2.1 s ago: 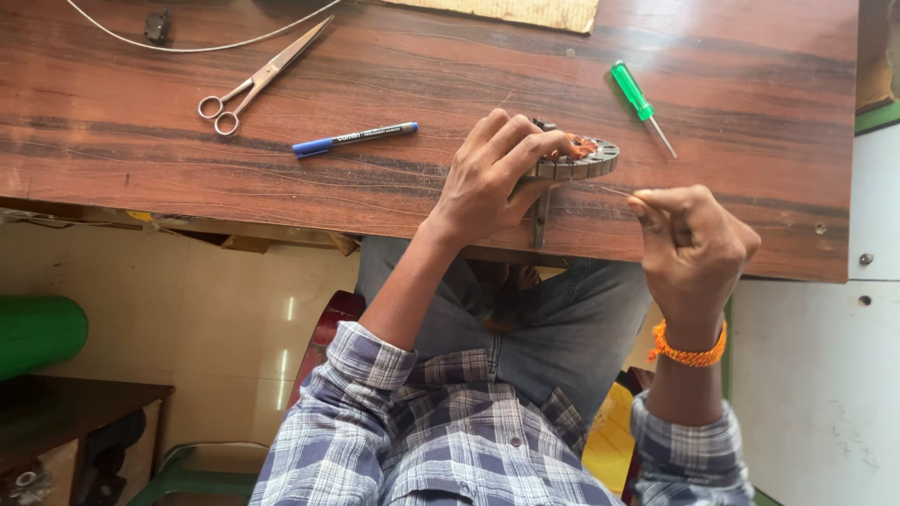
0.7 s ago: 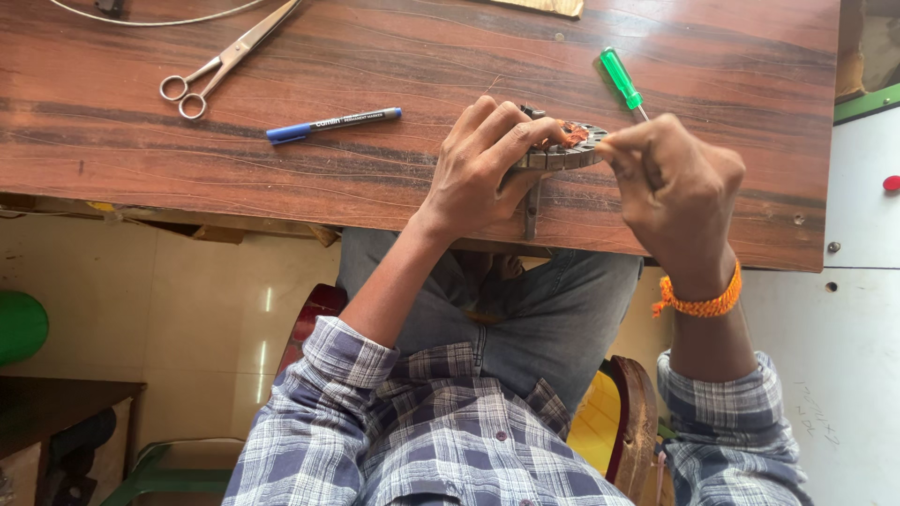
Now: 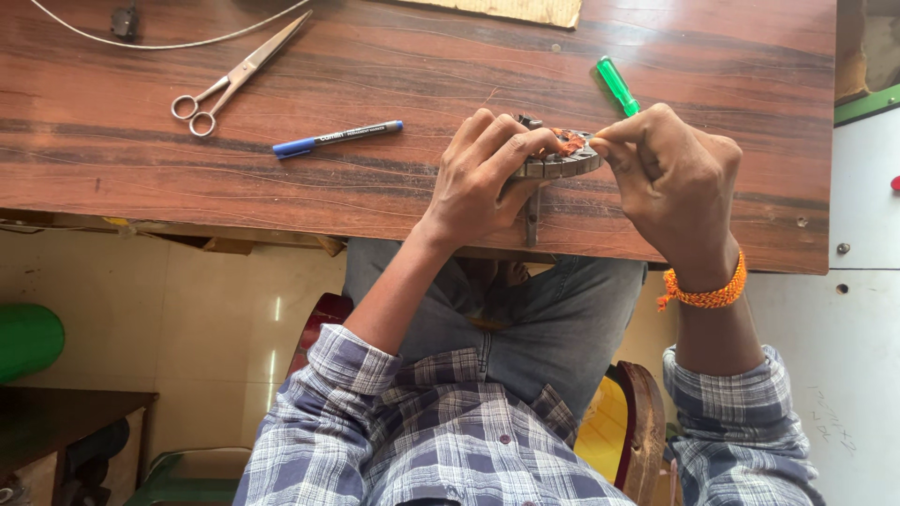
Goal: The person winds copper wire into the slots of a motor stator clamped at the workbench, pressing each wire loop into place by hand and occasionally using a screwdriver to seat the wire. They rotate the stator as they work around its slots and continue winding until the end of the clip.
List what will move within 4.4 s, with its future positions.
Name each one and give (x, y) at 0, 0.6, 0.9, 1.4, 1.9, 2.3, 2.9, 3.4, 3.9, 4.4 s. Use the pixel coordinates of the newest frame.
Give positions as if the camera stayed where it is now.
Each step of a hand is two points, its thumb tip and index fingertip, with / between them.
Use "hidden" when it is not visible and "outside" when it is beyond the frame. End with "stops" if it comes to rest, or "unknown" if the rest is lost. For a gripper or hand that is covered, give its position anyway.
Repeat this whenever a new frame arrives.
thin copper winding wire: (589, 139) (554, 98) (558, 156) (532, 203) (598, 191) (593, 144) (561, 101) (551, 172) (549, 192) (535, 187)
left hand: (544, 180)/(553, 136) (569, 133)/(568, 113) (544, 143)/(557, 125) (554, 146)/(562, 127) (542, 182)/(558, 138) (548, 184)/(559, 137) (566, 129)/(572, 117) (540, 141)/(555, 133) (555, 155)/(567, 141) (542, 141)/(536, 131)
right hand: (595, 135)/(611, 137) (555, 94)/(575, 91) (564, 156)/(576, 154) (541, 211)/(537, 209) (613, 193)/(625, 198) (603, 144)/(616, 146) (564, 102)/(580, 99) (561, 175)/(569, 169) (554, 194)/(562, 194) (535, 193)/(548, 191)

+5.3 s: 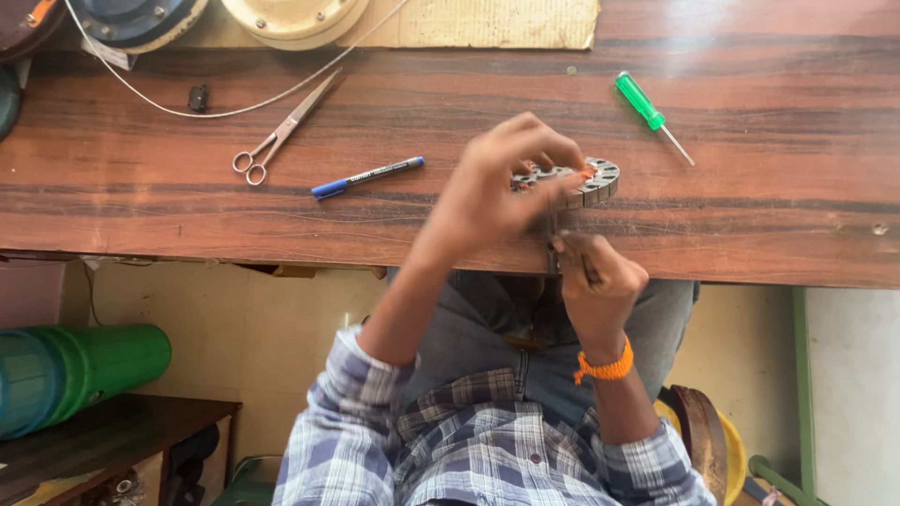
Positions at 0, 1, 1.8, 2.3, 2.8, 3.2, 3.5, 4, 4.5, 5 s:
round slotted motor stator with shaft: (562, 183) (563, 176) (558, 176) (562, 173) (561, 177) (556, 182) (564, 178) (561, 171) (547, 163) (533, 168)
thin copper winding wire: (557, 235) (590, 187) (575, 154) (598, 157) (567, 129) (572, 196) (563, 216) (560, 202) (558, 191) (551, 193)
left hand: (575, 191)/(575, 161) (564, 201)/(565, 169) (568, 200)/(568, 167) (569, 196)/(568, 166) (573, 157)/(580, 145) (558, 169)/(578, 153) (561, 168)/(581, 157) (562, 198)/(572, 164) (547, 188)/(547, 157) (533, 196)/(529, 162)
right hand: (568, 241)/(567, 236) (602, 187)/(608, 183) (589, 150)/(593, 149) (607, 156)/(614, 152) (566, 128)/(583, 122) (579, 198)/(585, 190) (576, 223)/(569, 219) (566, 227)/(567, 223) (564, 201)/(566, 197) (560, 207)/(557, 188)

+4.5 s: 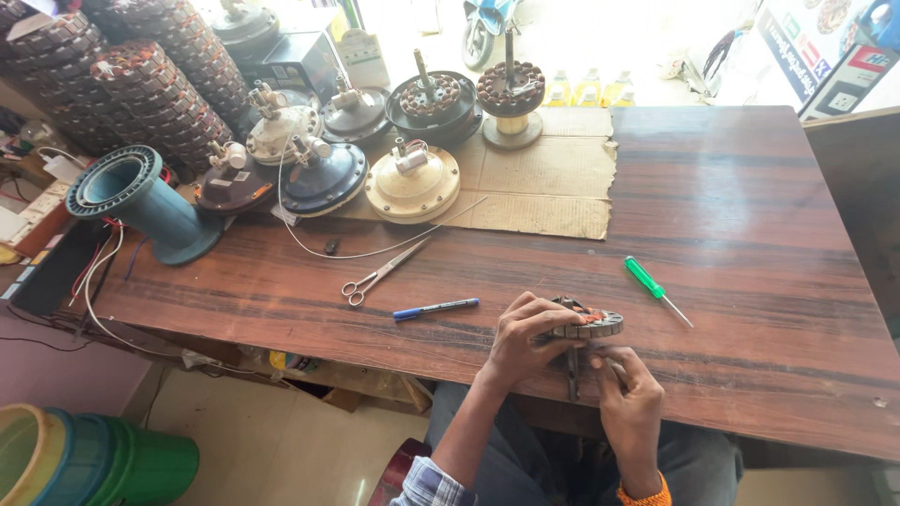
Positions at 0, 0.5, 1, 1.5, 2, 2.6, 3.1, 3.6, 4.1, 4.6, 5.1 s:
round slotted motor stator with shaft: (579, 323) (568, 326) (545, 323) (524, 315) (525, 313) (574, 318) (585, 321) (592, 322) (597, 322) (599, 314) (591, 315)
thin copper winding wire: (592, 351) (585, 351) hidden hidden hidden hidden (607, 374) (623, 327) (605, 290) (602, 281) (588, 334)
left hand: (580, 343)/(579, 318) (568, 348)/(565, 321) (543, 341)/(541, 313) (518, 332)/(513, 304) (525, 328)/(517, 299) (569, 334)/(564, 304) (591, 345)/(585, 312) (603, 346)/(596, 311) (608, 340)/(599, 298) (604, 298)/(611, 288) (587, 309)/(603, 300)
right hand: (597, 360)/(599, 358) (593, 363)/(590, 347) (567, 366)/(558, 349) (544, 362)/(529, 346) (557, 370)/(536, 330) (568, 367)/(572, 355) (613, 376)/(612, 371) (628, 325)/(634, 328) (607, 285)/(612, 279) (606, 276)/(610, 272) (597, 338)/(595, 333)

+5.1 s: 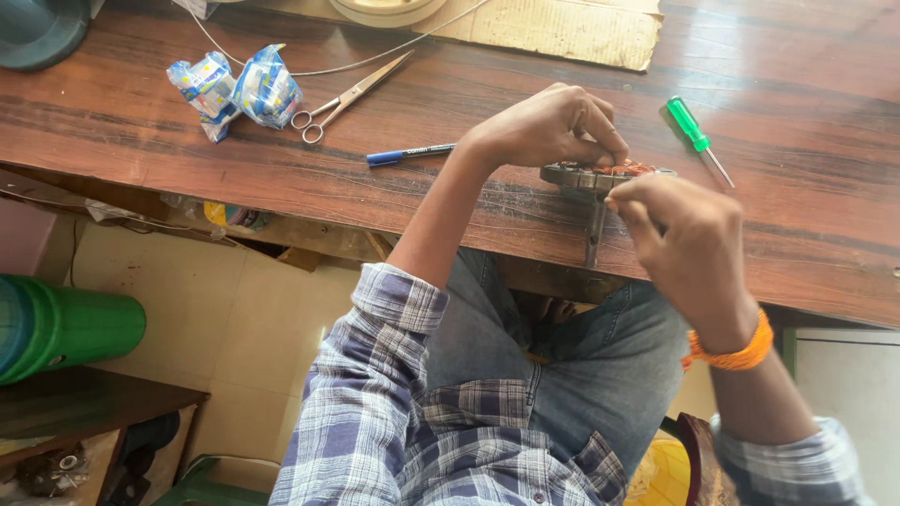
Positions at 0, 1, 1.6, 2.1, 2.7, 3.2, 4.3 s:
thin copper winding wire: (609, 197) (662, 191) (657, 166) (666, 185) (659, 159) (657, 163) (649, 176)
left hand: (603, 168)/(624, 157) (610, 197)/(626, 161) (615, 195)/(628, 157) (614, 196)/(630, 161) (614, 196)/(626, 159) (614, 197)/(627, 158) (612, 164)/(627, 152)
right hand: (619, 203)/(618, 196) (672, 187)/(686, 187) (667, 160)/(680, 166) (674, 182)/(687, 182) (668, 154)/(674, 152) (666, 155)/(675, 158) (657, 180)/(659, 172)

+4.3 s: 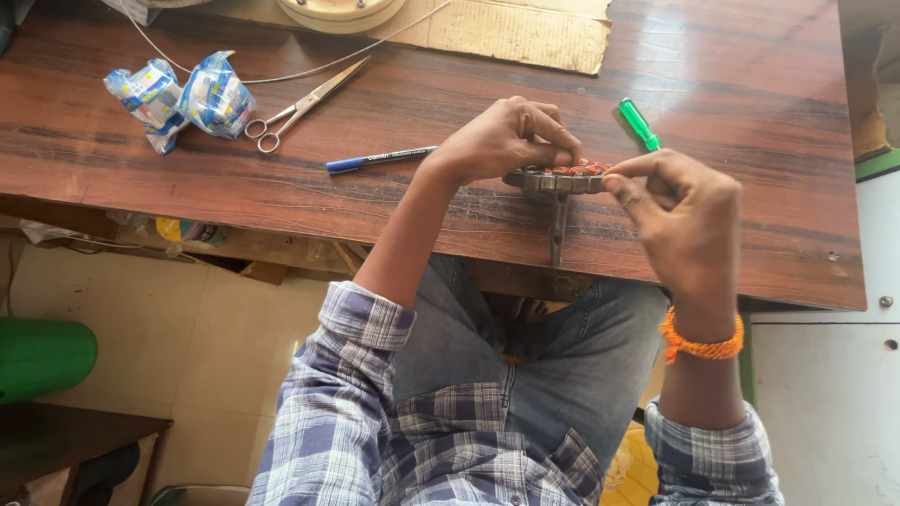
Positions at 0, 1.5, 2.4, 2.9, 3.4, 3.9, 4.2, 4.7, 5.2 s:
round slotted motor stator with shaft: (565, 179) (578, 183) (574, 184) (575, 184) (581, 182) (574, 181) (567, 186) (568, 182) (582, 189)
thin copper winding wire: (603, 176) (569, 246) (640, 213) (635, 184) (590, 128) (609, 154) (597, 182) (577, 200) (594, 245)
left hand: (568, 165)/(582, 153) (582, 214)/(599, 167) (574, 206)/(585, 165) (573, 207)/(584, 165) (594, 183)/(580, 122) (591, 166)/(604, 153) (576, 170)/(594, 162) (569, 170)/(589, 160) (592, 216)/(611, 164)
right hand: (610, 179)/(612, 172) (588, 254)/(580, 243) (656, 216)/(666, 210) (640, 185)/(660, 186) (602, 129)/(622, 130) (615, 151)/(622, 150) (604, 186)/(610, 174) (587, 205)/(590, 196) (607, 251)/(601, 242)

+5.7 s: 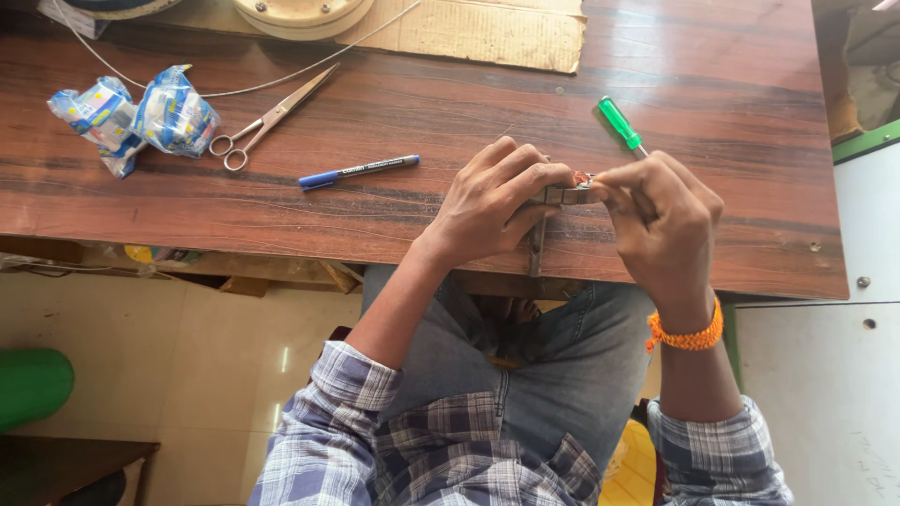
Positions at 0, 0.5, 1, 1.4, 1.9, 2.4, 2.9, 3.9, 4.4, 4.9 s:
thin copper winding wire: (591, 183) (569, 145) (576, 150) (590, 159) (547, 221) (596, 228) (590, 201) (570, 135) (557, 200) (554, 226)
left hand: (557, 211)/(570, 171) (577, 200)/(543, 89) (568, 161)/(569, 146) (557, 163)/(567, 153) (543, 172)/(562, 156) (563, 213)/(574, 171) (554, 212)/(570, 171) (577, 164)/(570, 127) (542, 173)/(560, 164) (560, 169)/(544, 173)
right hand: (599, 178)/(610, 181) (575, 135)/(580, 130) (580, 153)/(586, 148) (596, 151)/(598, 148) (553, 222)/(552, 219) (604, 235)/(605, 228) (594, 197)/(607, 197) (574, 130)/(593, 127) (567, 203)/(570, 196) (563, 232)/(562, 226)

